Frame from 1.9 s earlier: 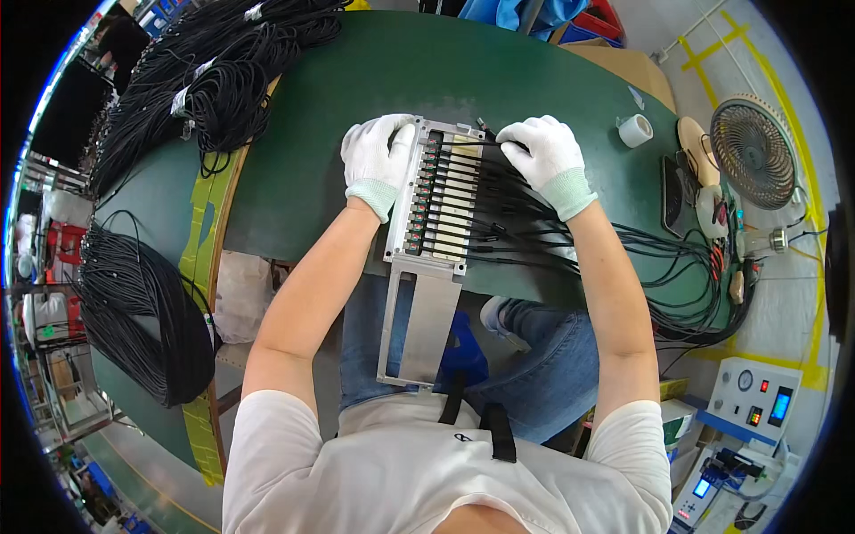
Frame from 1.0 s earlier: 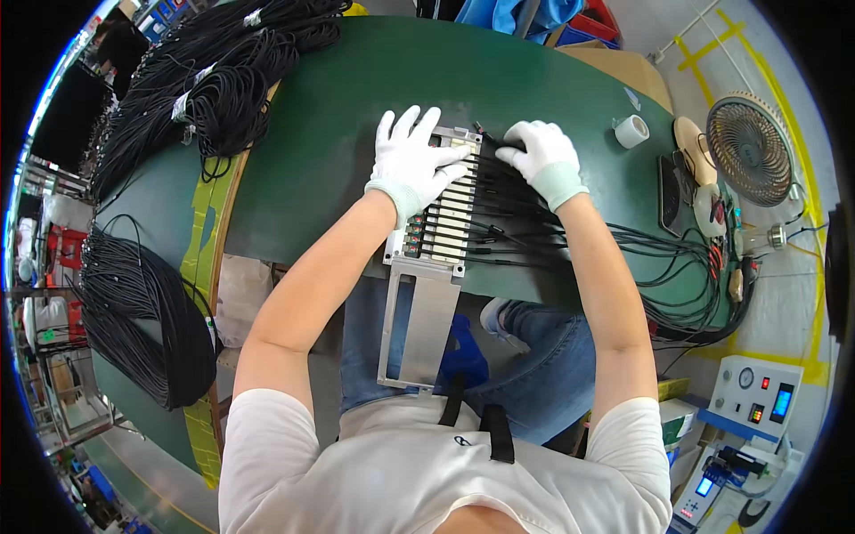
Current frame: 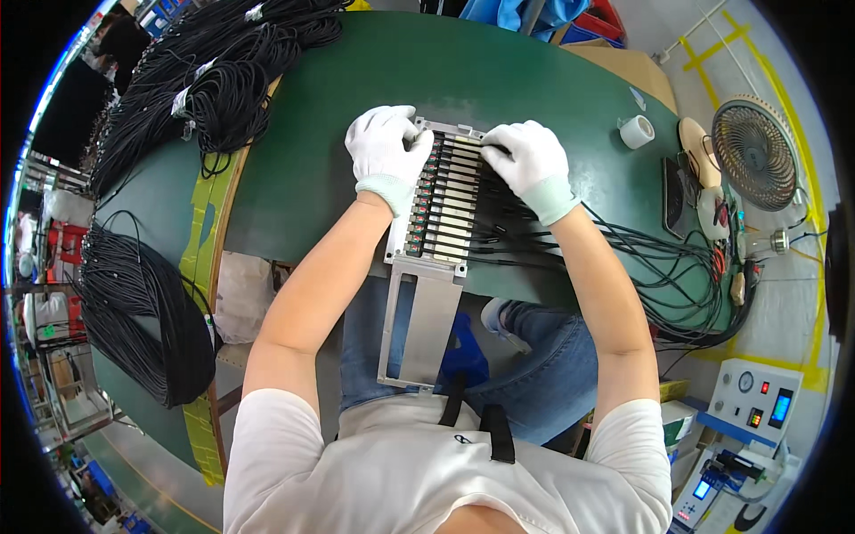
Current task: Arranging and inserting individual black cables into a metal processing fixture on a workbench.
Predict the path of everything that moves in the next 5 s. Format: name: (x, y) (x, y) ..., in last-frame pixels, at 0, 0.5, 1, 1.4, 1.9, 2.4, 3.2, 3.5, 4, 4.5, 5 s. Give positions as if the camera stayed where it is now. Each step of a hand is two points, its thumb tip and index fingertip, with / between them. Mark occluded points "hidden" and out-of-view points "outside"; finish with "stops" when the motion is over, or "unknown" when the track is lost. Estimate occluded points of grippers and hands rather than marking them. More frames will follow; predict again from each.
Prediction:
hinged metal cable fixture: hidden hidden hidden hidden hidden hidden (630, 498) (630, 498) (630, 498) (621, 492) (676, 444)
bunch of black cables: hidden hidden hidden hidden hidden hidden (550, 486) (562, 493) (558, 514) (557, 514) (597, 499)
left hand: (424, 133)/(412, 138) (413, 125)/(413, 123) (417, 127)/(420, 123) (464, 159)/(468, 138) (450, 134)/(456, 114) (388, 96)/(400, 83) (588, 404)/(612, 382) (564, 464)/(581, 453) (538, 532)/(523, 530) (544, 526)/(529, 524) (566, 525)/(560, 519)
right hand: (487, 147)/(492, 143) (507, 140)/(510, 139) (500, 142)/(503, 140) (502, 156)/(501, 144) (433, 346)/(401, 342) (509, 196)/(515, 165) (525, 513)/(536, 504) (543, 495)/(550, 472) outside/(592, 532) (629, 512)/(615, 510) (689, 484)/(684, 467)

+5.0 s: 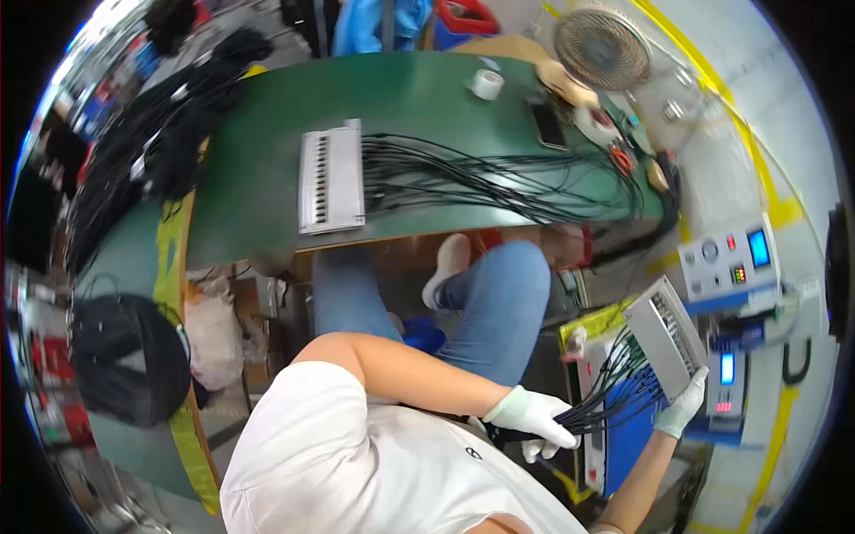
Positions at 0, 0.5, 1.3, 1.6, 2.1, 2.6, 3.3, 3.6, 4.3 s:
hinged metal cable fixture: (331, 179) (331, 179) (331, 179) (331, 179) (331, 179) (341, 189) (511, 219) (616, 309) (638, 422)
hinged metal cable fixture: (667, 336) (277, 160) (239, 179) stops
bunch of black cables: (488, 180) (488, 180) (475, 188) (473, 201) (447, 184) (434, 211) (506, 300) (555, 384) (600, 442)
bunch of black cables: (594, 407) (296, 289) (288, 306) (283, 297) stops
left hand: (572, 442)/(568, 444) (309, 302)/(329, 293) (285, 314)/(261, 289) (322, 314)/(293, 280) (429, 169)/(479, 159) (460, 212)/(474, 221) (507, 343)/(506, 361) (542, 413)/(530, 421) (576, 449)/(576, 447)
right hand: (704, 364)/(690, 354) (313, 104)/(322, 116) (520, 232)/(508, 158) (520, 231)/(521, 211) (491, 210)/(508, 188) (330, 146)/(340, 126) (558, 218)/(555, 237) (656, 341)/(650, 339) (657, 450)/(645, 450)

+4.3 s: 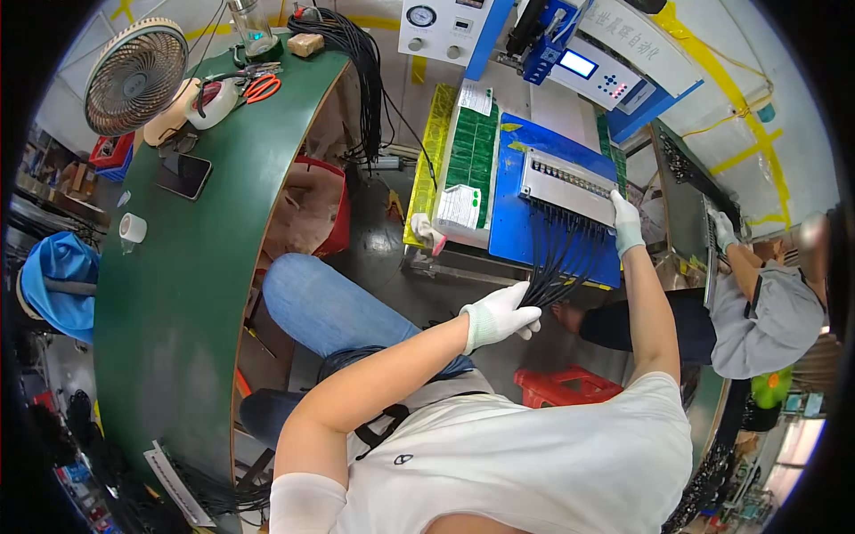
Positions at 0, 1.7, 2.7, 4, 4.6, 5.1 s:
hinged metal cable fixture: (569, 188) (554, 186) (567, 149) hidden hidden hidden
bunch of black cables: (553, 274) (538, 281) (531, 232) hidden hidden hidden
bunch of black cables: (341, 363) (341, 363) (341, 363) (341, 363) (314, 443) (266, 420)
left hand: (539, 313)/(539, 304) (523, 314)/(525, 311) (533, 250)/(535, 244) (238, 453)/(230, 440) (269, 501)/(259, 474) (236, 461)/(240, 444)
right hand: (614, 188)/(605, 197) (567, 164)/(573, 160) (621, 235)/(645, 208) (274, 386)/(256, 378) (213, 397)/(209, 395) (146, 423)/(157, 405)

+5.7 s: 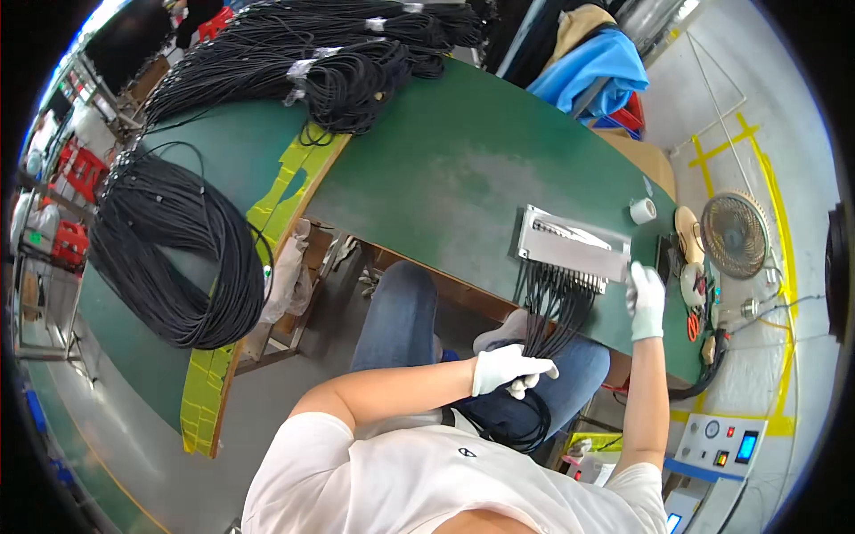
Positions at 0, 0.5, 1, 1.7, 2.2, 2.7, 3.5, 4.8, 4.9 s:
hinged metal cable fixture: (574, 247) (545, 243) (529, 241) (522, 239) (528, 238) (543, 241) (543, 241) (506, 234) (506, 233)
bunch of black cables: (540, 340) (512, 352) (518, 337) (519, 333) (515, 345) (411, 281) (527, 146) (511, 132) (511, 132)
left hand: (551, 365)/(552, 376) (543, 360)/(545, 371) (547, 337)/(556, 352) (544, 343)/(544, 362) (538, 374)/(533, 388) (276, 104)/(326, 97) (489, 133)/(473, 140) (243, 270)/(220, 273) (234, 268)/(219, 273)
right hand: (634, 258)/(630, 271) (393, 212)/(403, 201) (592, 238)/(592, 233) (588, 239)/(588, 235) (610, 232)/(607, 225) (477, 356)/(470, 333) (590, 181)/(605, 162) (606, 207)/(590, 198) (602, 206)/(587, 199)

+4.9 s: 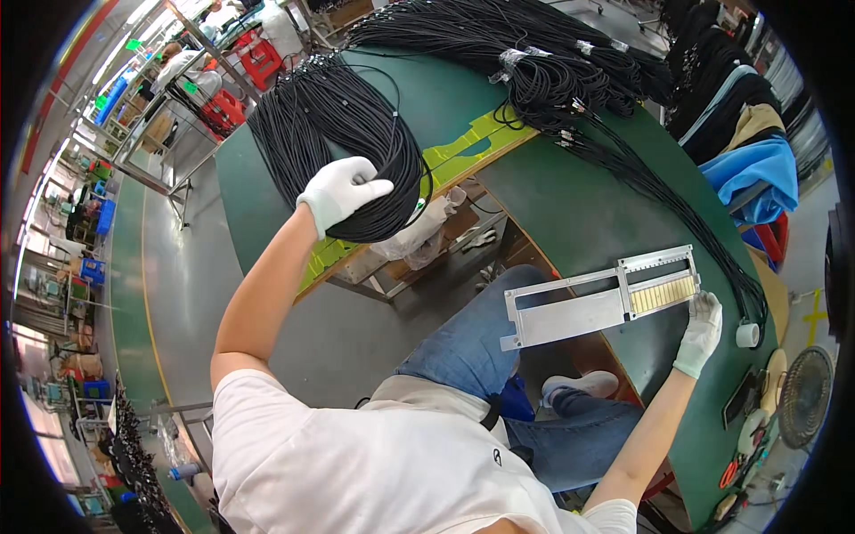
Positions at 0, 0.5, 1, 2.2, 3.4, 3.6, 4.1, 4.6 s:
bunch of black cables: (367, 174) (367, 153) (370, 154) (367, 141) (467, 249) (454, 301) (527, 277) (516, 193)
left hand: (387, 186)/(370, 184) (354, 156)/(364, 167) (357, 158)/(368, 168) (368, 156)/(369, 161) (439, 265)/(431, 244) (425, 261)/(417, 245) (497, 268)/(506, 241) (336, 64)/(347, 52)
right hand: (718, 307)/(709, 294) (710, 301)/(702, 293) (706, 297)/(698, 292) (708, 303)/(698, 295) (488, 215)/(457, 230) (552, 202)/(512, 235) (564, 360)/(534, 354) (739, 322)/(723, 291)

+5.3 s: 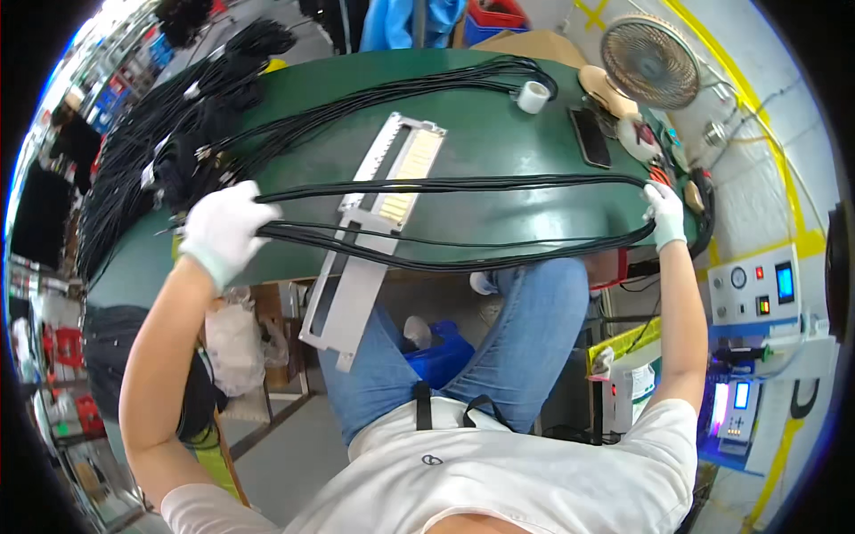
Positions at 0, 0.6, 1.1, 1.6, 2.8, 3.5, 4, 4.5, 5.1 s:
bunch of black cables: (461, 187) (518, 188) (596, 172) (527, 190) (543, 195) (501, 188) stops
single black cable: hidden hidden hidden hidden hidden (412, 218) (399, 229) (409, 226) (414, 229)
left hand: (260, 239)/(271, 217) (358, 214)/(370, 200) (370, 181)/(383, 167) (422, 202)/(421, 190) (376, 322)/(363, 271) (377, 244)/(366, 230) (349, 239)/(342, 243) (344, 239)/(345, 229) (394, 257)/(385, 226)
right hand: (648, 184)/(645, 180) (580, 164)/(608, 148) (452, 204)/(485, 114) (643, 204)/(646, 179) (440, 171)/(442, 149) (410, 227)/(407, 214) (417, 229)/(418, 219) (429, 222)/(431, 216) (428, 227)/(430, 223)

